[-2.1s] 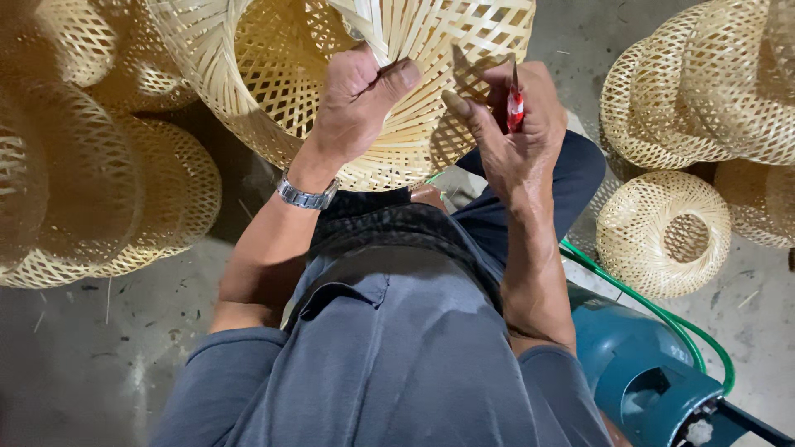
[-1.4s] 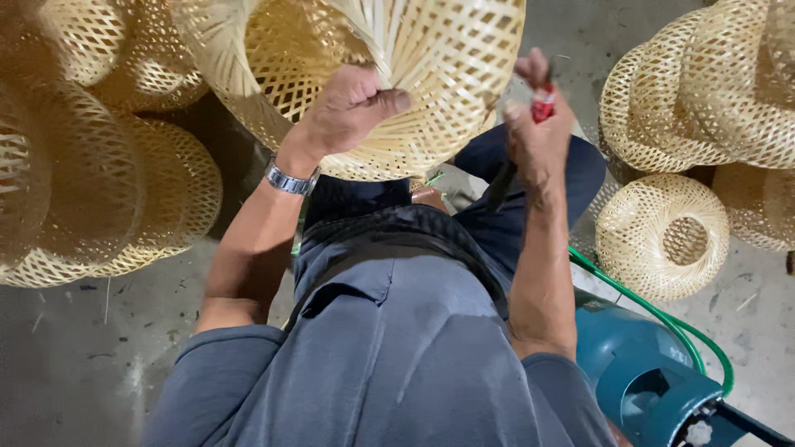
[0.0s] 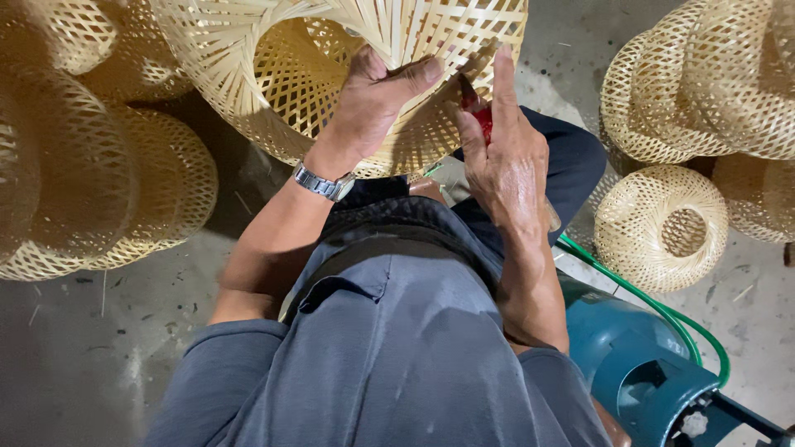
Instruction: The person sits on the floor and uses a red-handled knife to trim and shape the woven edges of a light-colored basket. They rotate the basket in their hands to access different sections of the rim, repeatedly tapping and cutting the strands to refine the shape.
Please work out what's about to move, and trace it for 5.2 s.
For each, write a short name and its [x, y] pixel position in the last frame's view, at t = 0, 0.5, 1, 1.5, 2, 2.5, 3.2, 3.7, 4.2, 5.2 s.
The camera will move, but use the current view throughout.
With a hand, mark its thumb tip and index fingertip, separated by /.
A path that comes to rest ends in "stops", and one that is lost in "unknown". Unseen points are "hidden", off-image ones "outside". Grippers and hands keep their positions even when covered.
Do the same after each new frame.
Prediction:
round woven bamboo basket: [345, 56] [345, 58] [355, 58] [359, 54] [387, 63] [399, 44] [393, 39] outside [374, 31] outside
red-handled knife: [481, 118] [504, 160] [499, 157] [549, 169] [542, 119] [554, 141] [534, 144] [511, 162] [511, 140] [490, 152]
left hand: [438, 72]/[447, 46] [435, 76]/[446, 43] [443, 86]/[453, 55] [424, 60]/[441, 41] [391, 38]/[394, 43] outside outside outside [380, 25]/[390, 4] outside
right hand: [459, 113]/[510, 48] [461, 119]/[464, 64] [470, 116]/[474, 84] [577, 87]/[584, 57] [505, 128]/[513, 77] [506, 120]/[545, 86] [502, 120]/[528, 76] [524, 108]/[509, 116] [471, 135]/[490, 91] [505, 124]/[473, 125]

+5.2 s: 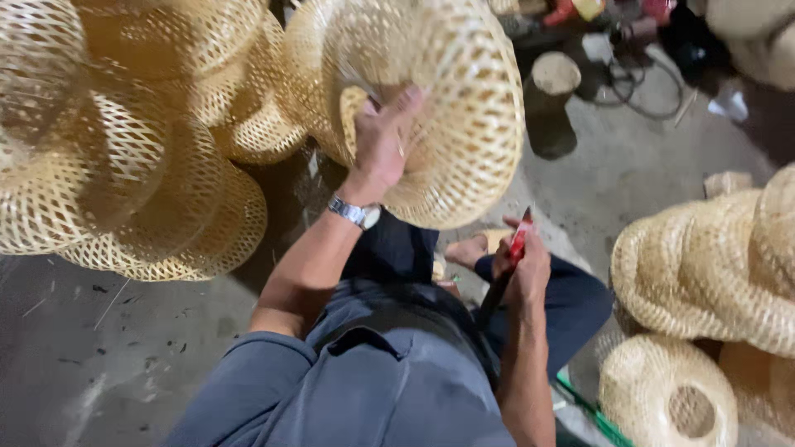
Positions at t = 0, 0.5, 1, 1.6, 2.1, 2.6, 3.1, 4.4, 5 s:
round woven bamboo basket: [425, 102] [443, 104] [443, 103] [440, 105] [421, 109] [433, 109] [439, 111] [459, 138] [455, 139]
red-handled knife: [517, 246] [520, 206] [516, 192] [524, 202] [537, 225] [540, 194] [503, 197] [545, 213] [554, 219]
left hand: [412, 92]/[419, 86] [402, 91]/[406, 78] [413, 115]/[407, 75] [426, 124]/[414, 76] [425, 116]/[415, 97] [392, 96]/[394, 73] [380, 102]/[392, 75] [408, 99]/[425, 95] [422, 107]/[424, 100]
right hand: [533, 226]/[506, 221] [515, 209]/[542, 172] [501, 198]/[556, 150] [502, 191]/[553, 147] [517, 194]/[530, 159] [533, 196]/[568, 165] [493, 207]/[541, 156] [484, 212]/[528, 172] [530, 204]/[546, 170]

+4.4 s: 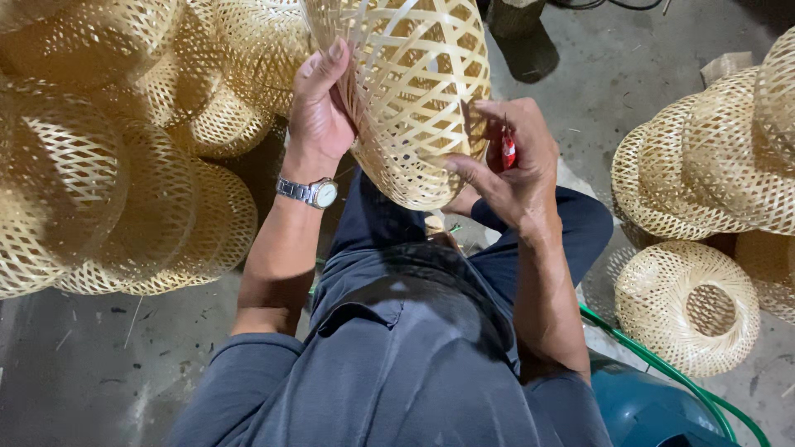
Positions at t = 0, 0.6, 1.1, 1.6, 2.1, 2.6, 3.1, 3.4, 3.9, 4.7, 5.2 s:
round woven bamboo basket: [400, 84] [398, 87] [407, 91] [381, 73] [338, 55] [332, 59] [342, 69] [352, 73] [328, 69] [356, 55] [337, 42]
red-handled knife: [508, 149] [517, 153] [526, 149] [527, 158] [484, 129] [481, 113] [494, 152] [500, 171] [500, 156] [500, 128] [506, 120]
left hand: [334, 52]/[358, 45] [350, 57]/[356, 50] [379, 67]/[384, 36] [390, 47]/[392, 16] [421, 70]/[386, 14] [433, 82]/[399, 29] [430, 81]/[402, 53] [431, 91]/[406, 49] [398, 64]/[367, 61] [403, 67]/[369, 35] [415, 85]/[362, 40]
right hand: [445, 161]/[480, 107] [491, 142]/[495, 100] [471, 148]/[492, 108] [501, 144]/[502, 122] [471, 135]/[521, 78] [463, 119]/[498, 69] [507, 111]/[522, 78] [518, 112]/[533, 79] [540, 120]/[558, 85] [494, 129]/[541, 72] [497, 119]/[539, 66]

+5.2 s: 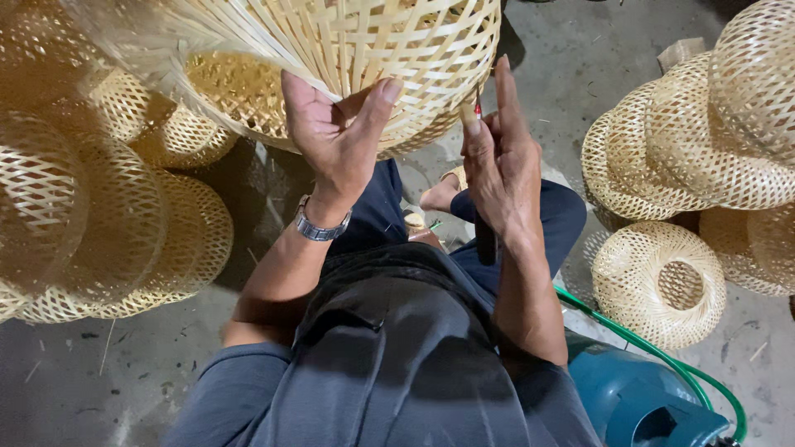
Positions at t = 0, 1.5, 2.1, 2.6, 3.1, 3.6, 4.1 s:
round woven bamboo basket: [304, 47] [329, 58] [290, 56] [306, 62] [304, 66] [299, 66] [283, 69]
red-handled knife: [478, 118] [484, 124] [459, 141] [467, 138] [451, 152] [449, 156] [439, 150]
left hand: [386, 88]/[330, 44] [357, 67]/[333, 21] [389, 81]/[370, 50] [392, 92]/[369, 51] [377, 88]/[368, 60] [371, 91]/[369, 63] [382, 89]/[377, 62]
right hand: [469, 118]/[507, 64] [471, 127]/[488, 81] [417, 141]/[440, 74] [420, 134]/[442, 87] [410, 145]/[428, 91] [407, 146]/[437, 83] [403, 148]/[428, 99]

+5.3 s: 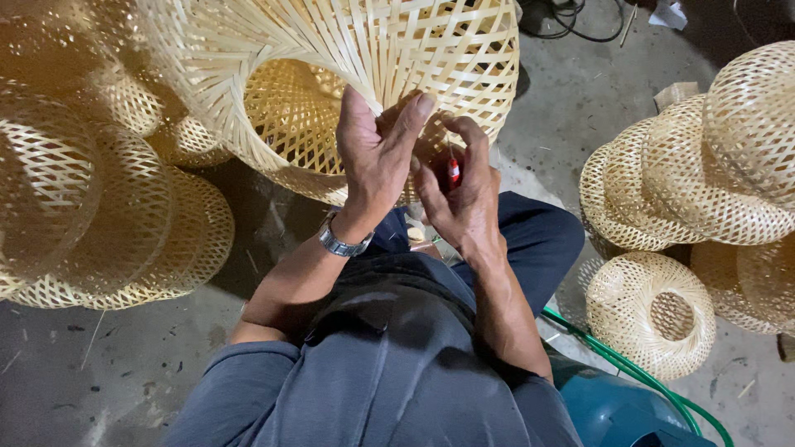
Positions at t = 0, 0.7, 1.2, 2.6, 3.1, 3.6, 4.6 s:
round woven bamboo basket: [338, 81] [358, 85] [344, 81] [353, 101] [350, 90] [373, 97] [380, 86]
red-handled knife: [453, 173] [507, 155] [553, 190] [520, 174] [515, 172] [510, 169] [539, 159]
left hand: [422, 104]/[400, 71] [422, 105]/[395, 67] [431, 100]/[397, 61] [431, 112]/[397, 84] [430, 105]/[392, 85] [423, 111]/[387, 88] [412, 114]/[386, 92]
right hand: [420, 167]/[450, 118] [484, 148]/[533, 95] [477, 149]/[489, 88] [469, 177]/[464, 133] [554, 139]/[568, 101] [485, 169]/[536, 110] [526, 154]/[548, 120]

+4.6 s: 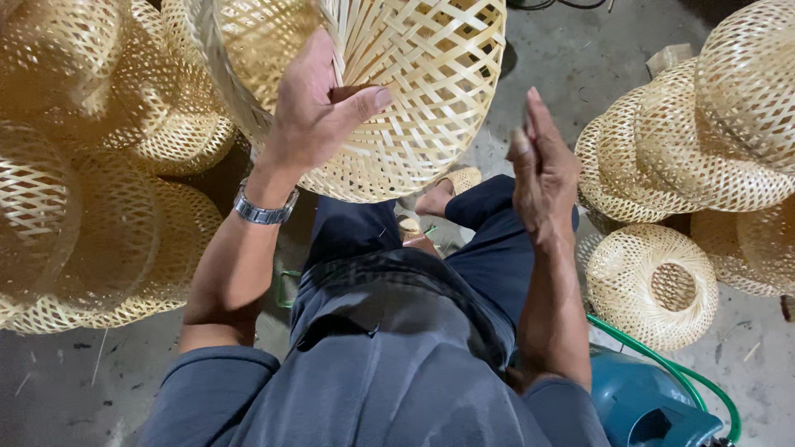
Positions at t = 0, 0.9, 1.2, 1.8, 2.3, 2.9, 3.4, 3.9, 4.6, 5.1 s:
round woven bamboo basket: [354, 72] [384, 102] [394, 91] [378, 74] [375, 74] [369, 81] [367, 89] [368, 75] [363, 74] [358, 73]
red-handled knife: [528, 139] [531, 171] hidden hidden hidden [513, 137] [486, 134] [469, 147] [495, 136] [488, 142]
left hand: [389, 100]/[362, 77] [386, 102]/[363, 100] [374, 100]/[385, 58] [367, 41]/[372, 21] [366, 45]/[370, 24] [387, 66]/[372, 41] [386, 79]/[380, 53] [379, 74]/[366, 37] [392, 80]/[368, 34] [397, 80]/[372, 45]
right hand: [514, 134]/[535, 96] [489, 170]/[457, 145] [594, 85]/[590, 75] [513, 131]/[521, 95] [521, 114]/[535, 72] [484, 136]/[483, 92] [467, 142]/[471, 109] [441, 145]/[457, 110] [443, 139]/[474, 105] [447, 133]/[472, 103]

